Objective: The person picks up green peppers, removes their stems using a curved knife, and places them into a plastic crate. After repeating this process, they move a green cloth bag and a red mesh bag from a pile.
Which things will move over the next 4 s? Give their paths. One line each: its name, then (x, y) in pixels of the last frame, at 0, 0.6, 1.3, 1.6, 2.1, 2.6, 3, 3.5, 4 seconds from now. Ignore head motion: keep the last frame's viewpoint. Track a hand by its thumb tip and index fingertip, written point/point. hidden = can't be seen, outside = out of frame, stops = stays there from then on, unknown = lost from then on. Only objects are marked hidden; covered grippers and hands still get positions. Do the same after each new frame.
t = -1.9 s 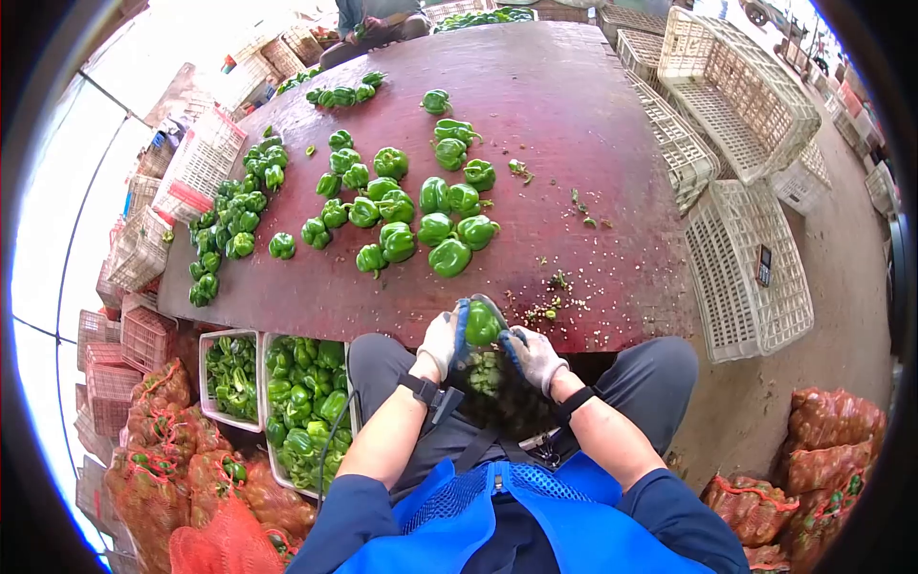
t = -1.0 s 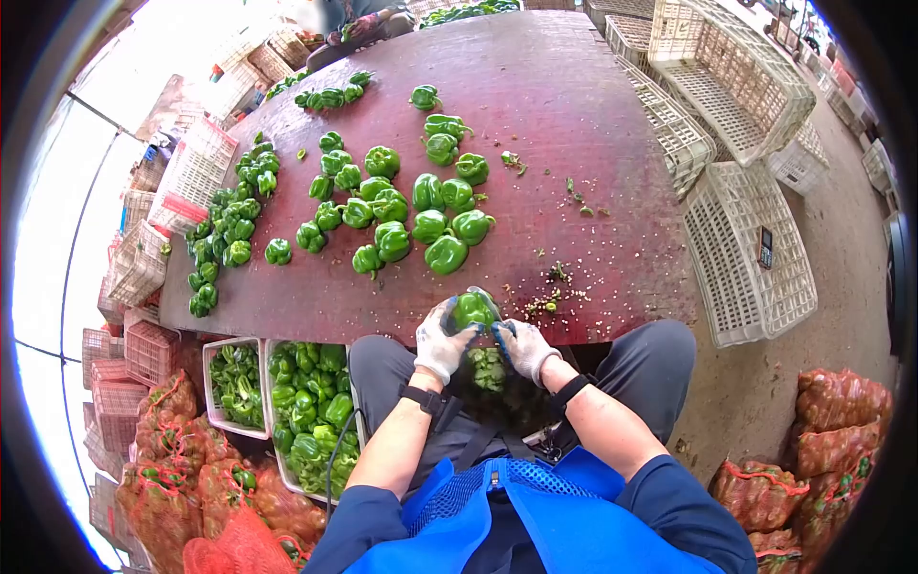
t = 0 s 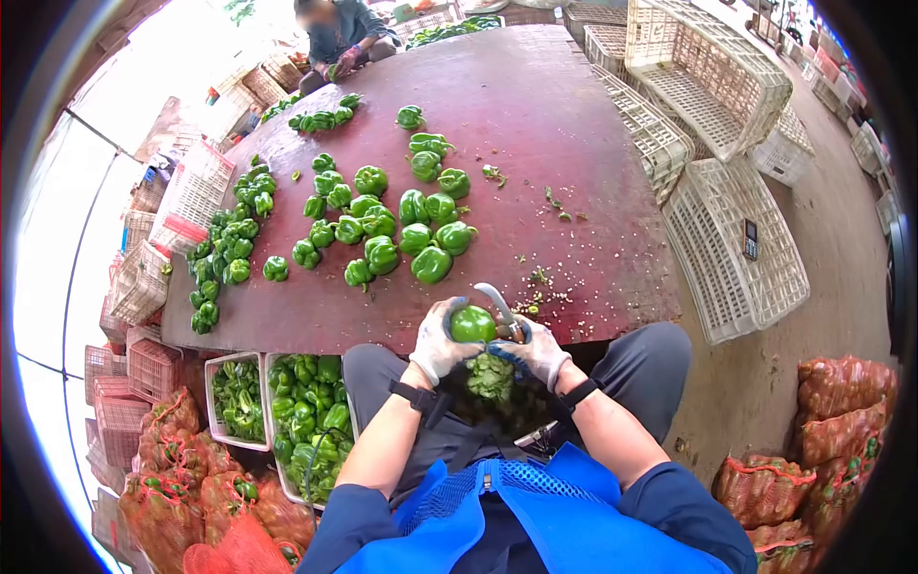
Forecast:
curved knife: (503, 310) (527, 287) (530, 288) (530, 281) (530, 284) (535, 280) (499, 295) (490, 302) (491, 302)
green bell pepper: (472, 326) (492, 326) (496, 316) (495, 314) (494, 316) (494, 317) (477, 312) (482, 322) (483, 323)
left hand: (478, 345)/(459, 302) (501, 350)/(486, 311) (500, 346)/(481, 308) (498, 333)/(489, 295) (493, 343)/(491, 303) (479, 335)/(482, 301) (481, 328)/(477, 294) (482, 323)/(482, 307) (478, 321)/(480, 305)
right hand: (493, 346)/(498, 326) (504, 330)/(504, 307) (507, 324)/(500, 307) (503, 329)/(508, 300) (501, 332)/(505, 303) (515, 302)/(513, 300) (493, 322)/(494, 313) (485, 333)/(491, 329) (484, 332)/(490, 335)

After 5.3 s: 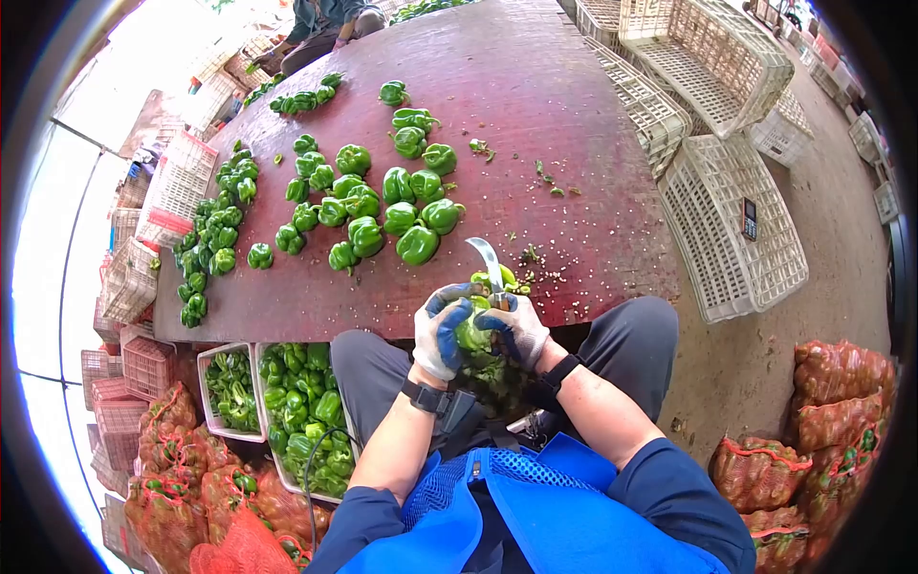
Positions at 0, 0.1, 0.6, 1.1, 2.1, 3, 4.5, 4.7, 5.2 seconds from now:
green bell pepper: (475, 323) (475, 323) (473, 315) (457, 311) (291, 350) hidden hidden hidden hidden
green bell pepper: (366, 237) (366, 237) (366, 237) (366, 237) (366, 237) (366, 237) (467, 284) (471, 284) (483, 286)
left hand: (462, 307)/(471, 291) (462, 308)/(469, 290) (450, 303)/(456, 288) (453, 291)/(449, 275) (279, 349)/(281, 328) (255, 326)/(256, 324) (466, 302)/(452, 280) (477, 302)/(454, 281) (480, 313)/(469, 281)
right hand: (480, 313)/(475, 306) (480, 313)/(476, 304) (481, 310)/(483, 301) (505, 318)/(503, 324) (496, 305)/(490, 294) (494, 293)/(488, 292) (489, 298)/(487, 298) (496, 298)/(495, 296) (500, 297)/(506, 304)

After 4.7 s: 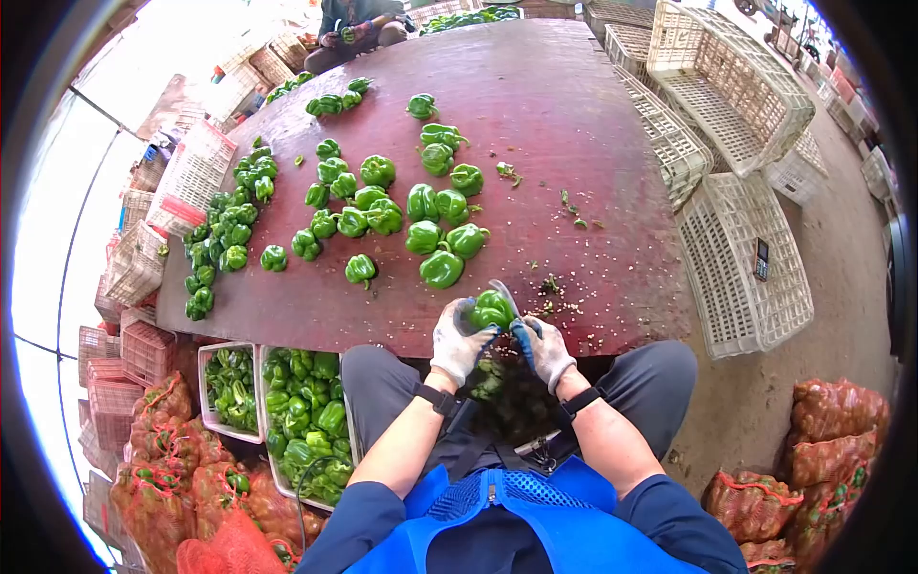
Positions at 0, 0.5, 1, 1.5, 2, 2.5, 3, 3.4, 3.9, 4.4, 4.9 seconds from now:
curved knife: (512, 307) (516, 315) (540, 337) (541, 295) (548, 286) (556, 281) (544, 284) (535, 290) (536, 293) (524, 307) (530, 296)
green bell pepper: (491, 310) (502, 313) (487, 305) (512, 331) (511, 328) (506, 327) (506, 325) (516, 337) (513, 324) (505, 330) (502, 341)
left hand: (497, 329)/(474, 306) (498, 339)/(491, 308) (484, 323)/(471, 300) (518, 357)/(507, 313) (522, 354)/(505, 308) (498, 336)/(487, 301) (490, 324)/(490, 288) (494, 331)/(487, 294) (504, 335)/(489, 311) (512, 331)/(509, 316) (499, 329)/(513, 323)
right hand: (516, 326)/(514, 324) (520, 326)/(524, 332) (542, 357)/(551, 366) (519, 333)/(524, 313) (521, 330)/(525, 310) (533, 319)/(525, 308) (535, 313)/(521, 309) (527, 324)/(513, 317) (519, 332)/(520, 320) (511, 341)/(512, 331) (515, 342)/(513, 335)

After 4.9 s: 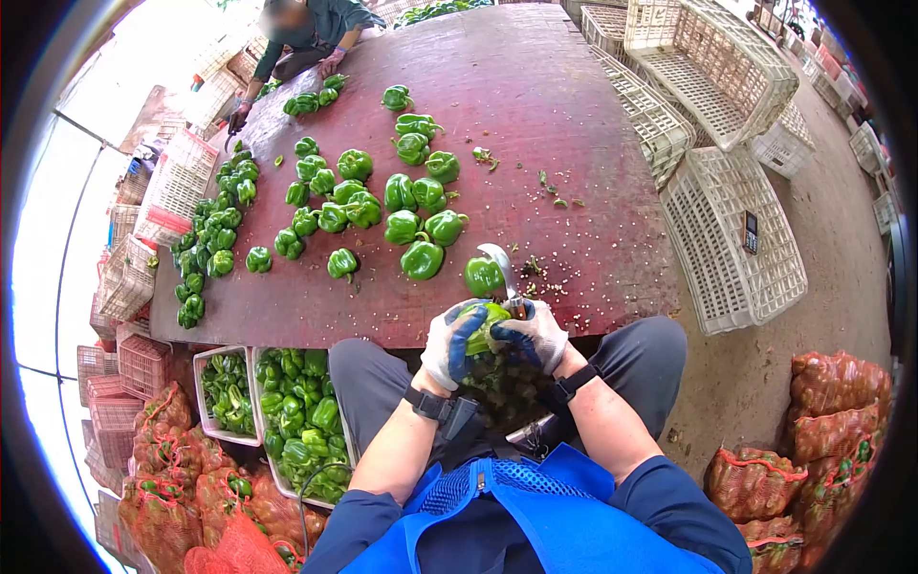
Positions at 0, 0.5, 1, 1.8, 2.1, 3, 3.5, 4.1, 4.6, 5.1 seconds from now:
curved knife: (509, 278) (514, 275) (558, 258) (548, 269) (539, 268) (503, 277) (483, 293) (509, 273) (510, 276) (508, 281)
green bell pepper: (483, 326) (479, 326) (476, 318) (494, 292) (479, 299) (203, 389) hidden hidden hidden hidden
green bell pepper: (422, 260) (422, 260) (422, 260) (422, 260) (422, 260) (422, 260) (422, 260) (422, 260) (425, 258) (471, 299)
left hand: (478, 313)/(493, 306) (470, 314)/(488, 308) (481, 315)/(484, 297) (498, 311)/(483, 267) (489, 312)/(468, 272) (191, 403)/(196, 390) (242, 356)/(243, 351) (469, 338)/(464, 297) (420, 259)/(399, 244) (457, 315)/(463, 277)
right hand: (496, 326)/(494, 319) (497, 323)/(496, 317) (525, 291)/(527, 288) (527, 294)/(523, 293) (533, 288)/(521, 291) (495, 316)/(493, 304) (482, 330)/(474, 308) (498, 309)/(498, 303) (497, 308)/(499, 303) (499, 308)/(503, 294)

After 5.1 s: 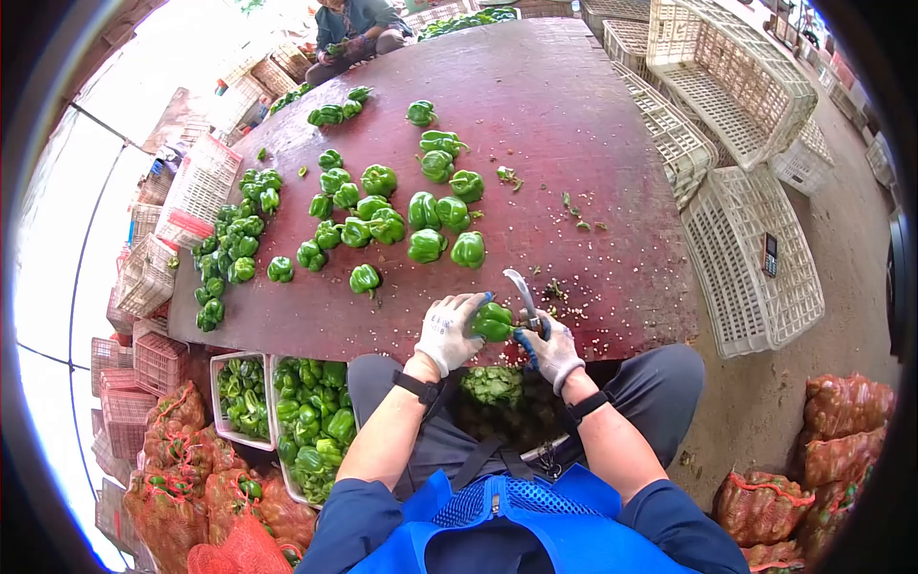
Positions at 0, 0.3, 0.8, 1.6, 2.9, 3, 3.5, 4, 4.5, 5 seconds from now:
curved knife: (529, 304) (528, 312) (531, 319) (543, 307) (552, 297) (550, 297) (538, 308) (529, 314) (515, 320) (510, 316)
green bell pepper: (492, 321) (506, 313) (508, 318) (517, 332) (515, 344) (512, 340) (499, 355) (498, 345) (442, 344) (494, 352)
left hand: (477, 337)/(485, 300) (496, 324)/(488, 298) (501, 328)/(492, 303) (504, 345)/(502, 314) (527, 377)/(506, 324) (521, 372)/(501, 318) (486, 343)/(508, 334) (484, 337)/(497, 325) (414, 342)/(434, 323) (491, 371)/(475, 339)
right hand: (519, 331)/(523, 317) (519, 338)/(524, 328) (530, 347)/(533, 331) (527, 347)/(524, 325) (526, 334)/(533, 322) (527, 339)/(534, 322) (519, 357)/(518, 331) (516, 345)/(526, 334) (507, 356)/(509, 348) (504, 354)/(500, 343)

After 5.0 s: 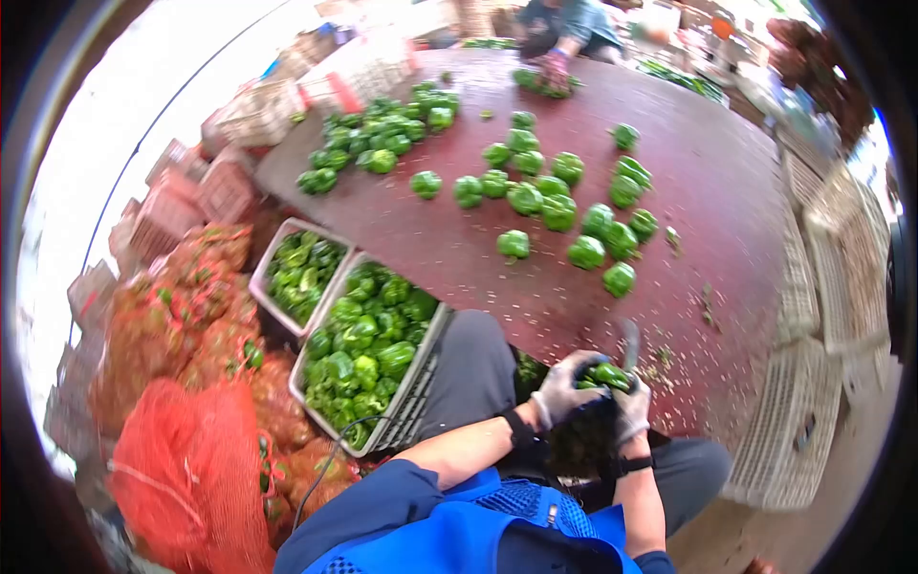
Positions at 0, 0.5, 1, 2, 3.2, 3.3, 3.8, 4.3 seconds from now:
curved knife: (630, 356) (633, 356) (630, 357) (635, 351) (621, 360) (624, 366) (615, 377) (657, 360)
green bell pepper: (604, 377) (418, 289) hidden hidden hidden hidden hidden hidden
green bell pepper: (558, 212) (558, 212) (558, 212) (556, 207) (601, 351) (597, 349) (583, 327) (615, 375)
left hand: (603, 393)/(602, 358) (397, 279)/(416, 270) (325, 272)/(332, 274) (564, 217)/(574, 199) (600, 365)/(596, 336) (597, 360)/(591, 335) (585, 332)/(578, 327) (621, 387)/(624, 368)
right hand: (606, 384)/(607, 373) (612, 381)/(612, 373) (611, 381)/(611, 375) (621, 370)/(623, 364) (609, 376)/(607, 382) (612, 379)/(605, 389) (605, 401)/(606, 407) (623, 398)/(637, 372)

